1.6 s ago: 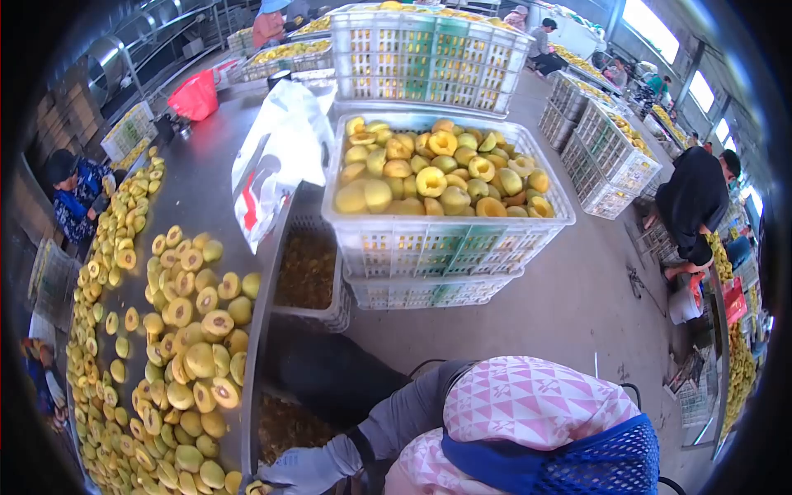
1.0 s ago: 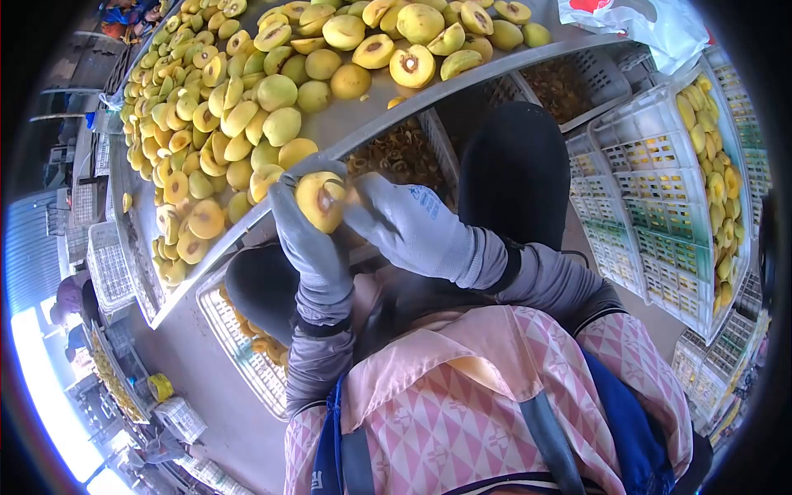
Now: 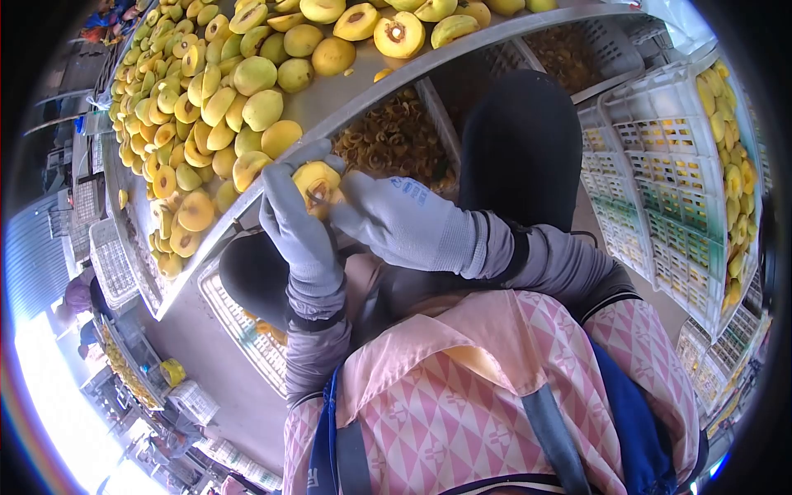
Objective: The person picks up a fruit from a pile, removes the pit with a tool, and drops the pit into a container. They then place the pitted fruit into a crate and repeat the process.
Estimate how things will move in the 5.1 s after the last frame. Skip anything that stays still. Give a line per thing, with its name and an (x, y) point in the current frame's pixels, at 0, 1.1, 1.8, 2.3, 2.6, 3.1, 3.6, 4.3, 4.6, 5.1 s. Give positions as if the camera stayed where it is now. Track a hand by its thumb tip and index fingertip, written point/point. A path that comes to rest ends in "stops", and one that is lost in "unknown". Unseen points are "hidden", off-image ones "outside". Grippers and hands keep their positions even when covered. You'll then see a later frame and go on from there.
metal pitting tool with wooden handle: (334, 196) (350, 205) (358, 182) (342, 170) (340, 169) (339, 173) (339, 174) (339, 169) (339, 175) (339, 177)
yellow peach half: (317, 187) (223, 293) hidden hidden hidden hidden hidden hidden hidden hidden
yellow-green peach half: (262, 109) (262, 109) (262, 100) (313, 180) (310, 178) (311, 175) (317, 173) (316, 165) (318, 171) (319, 174)
left hand: (268, 168)/(319, 150) (218, 279)/(207, 266) (273, 102)/(241, 92) (310, 162)/(298, 128) (308, 164)/(295, 137) (317, 167)/(295, 141) (306, 156)/(301, 139) (309, 166)/(296, 141) (326, 154)/(303, 140) (333, 153)/(305, 140)
right hand: (339, 215)/(352, 208) (362, 226)/(372, 212) (363, 206)/(367, 178) (350, 192)/(349, 167) (350, 196)/(352, 178) (346, 198)/(351, 187) (350, 205)/(355, 186) (348, 199)/(345, 183) (349, 204)/(355, 187) (345, 208)/(353, 188)

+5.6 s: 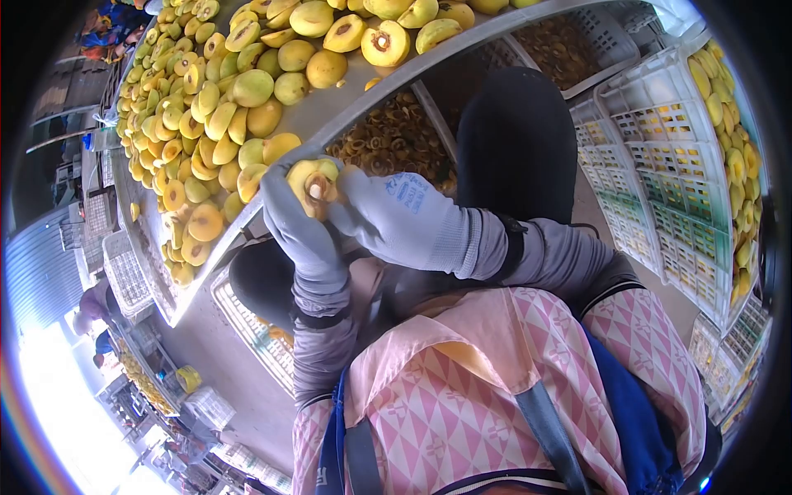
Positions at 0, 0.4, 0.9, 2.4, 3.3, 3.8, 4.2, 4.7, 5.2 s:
metal pitting tool with wooden handle: (337, 188) (326, 194) (349, 225) (350, 223) (332, 167) (334, 160) (330, 185) (327, 182) (338, 189)
golden peach half: (281, 146) (281, 146) (281, 146) (281, 146) (256, 146) (316, 176) (295, 191) (303, 187) (324, 210)
left hand: (316, 166)/(308, 155) (287, 172)/(296, 149) (294, 188)/(309, 164) (213, 238)/(198, 218) (280, 153)/(258, 121) (291, 175)/(287, 134) (280, 181)/(264, 154) (275, 182)/(284, 149) (311, 198)/(302, 172)
right hand: (342, 220)/(350, 199) (330, 213)/(338, 205) (331, 214)/(350, 244) (364, 238)/(361, 214) (346, 193)/(345, 163) (342, 191)/(338, 149) (337, 209)/(346, 187) (336, 211)/(345, 190) (337, 213)/(324, 168)

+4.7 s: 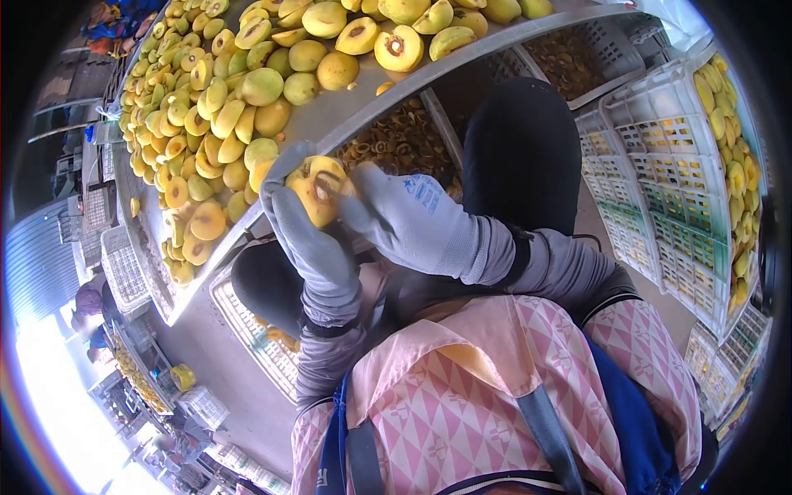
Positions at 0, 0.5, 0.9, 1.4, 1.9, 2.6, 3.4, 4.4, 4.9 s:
metal pitting tool with wooden handle: (340, 186) (353, 193) (340, 201) (341, 190) (343, 197) (344, 194) (345, 210) (341, 205) (333, 217)
golden peach half: (317, 189) (337, 214) (312, 191) (319, 192) (323, 198) (326, 191) (317, 205) (319, 205) (313, 215)
left hand: (288, 183)/(297, 150) (324, 200)/(313, 174) (330, 182)/(300, 153) (297, 190)/(300, 159) (327, 182)/(315, 167) (318, 186)/(311, 165) (319, 182)/(317, 174) (323, 189)/(314, 177) (326, 195)/(308, 186)
right hand: (349, 215)/(358, 194) (349, 217)/(339, 171) (346, 242)/(352, 212) (357, 228)/(346, 198) (366, 233)/(341, 209) (356, 229)/(339, 204) (348, 238)/(357, 217) (362, 236)/(343, 222) (353, 247)/(333, 228)

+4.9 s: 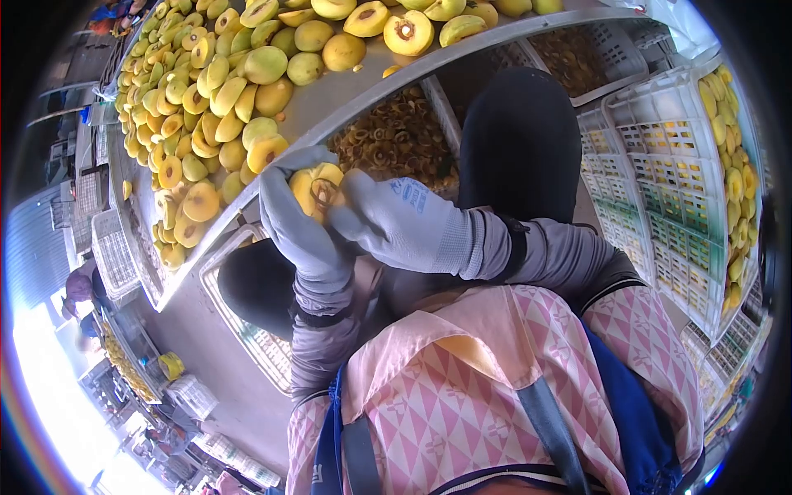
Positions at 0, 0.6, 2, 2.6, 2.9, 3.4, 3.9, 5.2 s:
metal pitting tool with wooden handle: (335, 196) (323, 215) (309, 231) (351, 245) (342, 209) (351, 199) (339, 209) (326, 159)
golden peach half: (317, 191) (304, 214) (290, 224) (308, 199) (323, 188) (333, 189) (281, 241) hidden
left hand: (331, 170)/(312, 161) (301, 193)/(295, 181) (273, 219)/(277, 187) (280, 195)/(301, 162) (298, 181)/(311, 162) (311, 174)/(325, 158) (259, 226)/(265, 210) (280, 164)/(282, 128)
right hand: (355, 229)/(335, 207) (327, 243)/(344, 226) (309, 257)/(314, 243) (316, 223)/(323, 248) (338, 235)/(343, 213) (342, 217)/(342, 211) (342, 223)/(345, 223) (335, 185)/(339, 163)

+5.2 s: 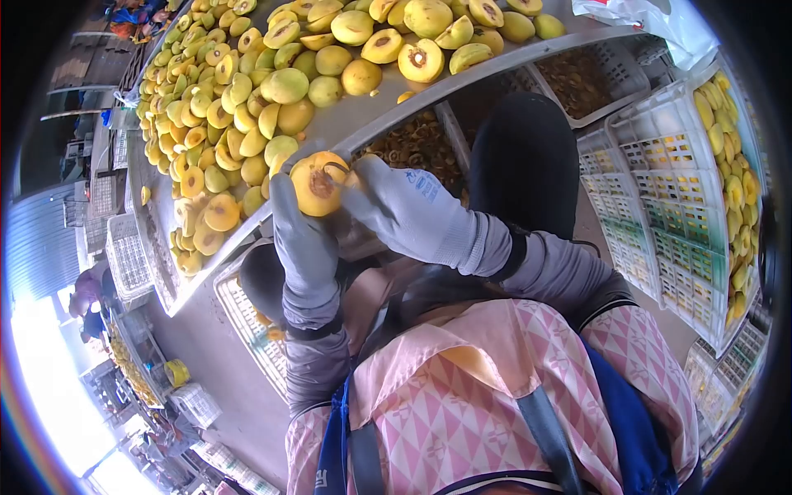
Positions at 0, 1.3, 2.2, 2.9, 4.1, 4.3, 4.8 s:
metal pitting tool with wooden handle: (346, 177) (363, 207) (375, 229) (372, 222) (362, 225) (360, 223) (355, 174)
orange-yellow peach half: (319, 183) (341, 193) (341, 214) (216, 213) hidden hidden hidden
yellow peach half: hidden hidden hidden hidden (263, 84) (275, 90) (265, 125)
left hand: (305, 180)/(307, 148) (313, 185)/(320, 169) (336, 210)/(308, 185) (226, 222)/(213, 207) (272, 86)/(258, 70) (279, 106)/(272, 73) (253, 134)/(257, 112)
right hand: (354, 201)/(358, 182) (355, 226)/(362, 235) (371, 227)/(376, 250) (377, 238)/(393, 226) (369, 240)/(386, 221) (367, 243)/(384, 221) (355, 196)/(358, 173)

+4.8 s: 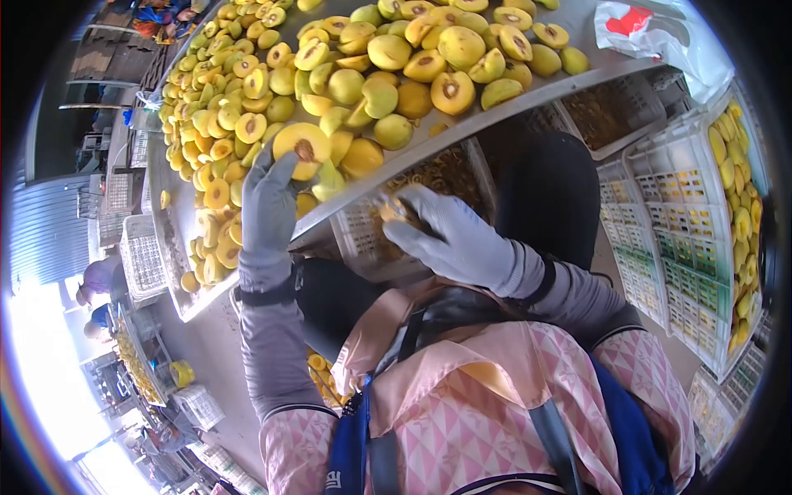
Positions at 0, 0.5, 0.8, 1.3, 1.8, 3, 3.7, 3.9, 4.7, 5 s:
metal pitting tool with wooden handle: (392, 209) (406, 206) (392, 220) (390, 214) (388, 222) (396, 230) (410, 248) (408, 249) (390, 197) (385, 219)
yellow peach half: (301, 150) (378, 237) (362, 221) (373, 214) (376, 218) (376, 221) (236, 322) hidden hidden hidden
orange-yellow peach half: (313, 191) (313, 191) (313, 191) (313, 191) (313, 191) (313, 191) (313, 191) (313, 191) (375, 220) (359, 221)
left hand: (289, 158)/(292, 135) (348, 216)/(374, 212) (364, 208)/(355, 182) (360, 210)/(357, 184) (347, 211)/(367, 192) (376, 212)/(371, 190) (221, 305)/(224, 297) (247, 244)/(236, 232) (362, 219)/(361, 192) (351, 214)/(337, 182)
right hand: (392, 232)/(394, 207) (389, 237)/(390, 209) (396, 241)/(407, 226) (392, 246)/(405, 225) (393, 256)/(402, 232) (398, 246)/(407, 233) (413, 264)/(424, 247) (412, 265)/(422, 247) (393, 227)/(395, 200) (393, 249)/(399, 224)

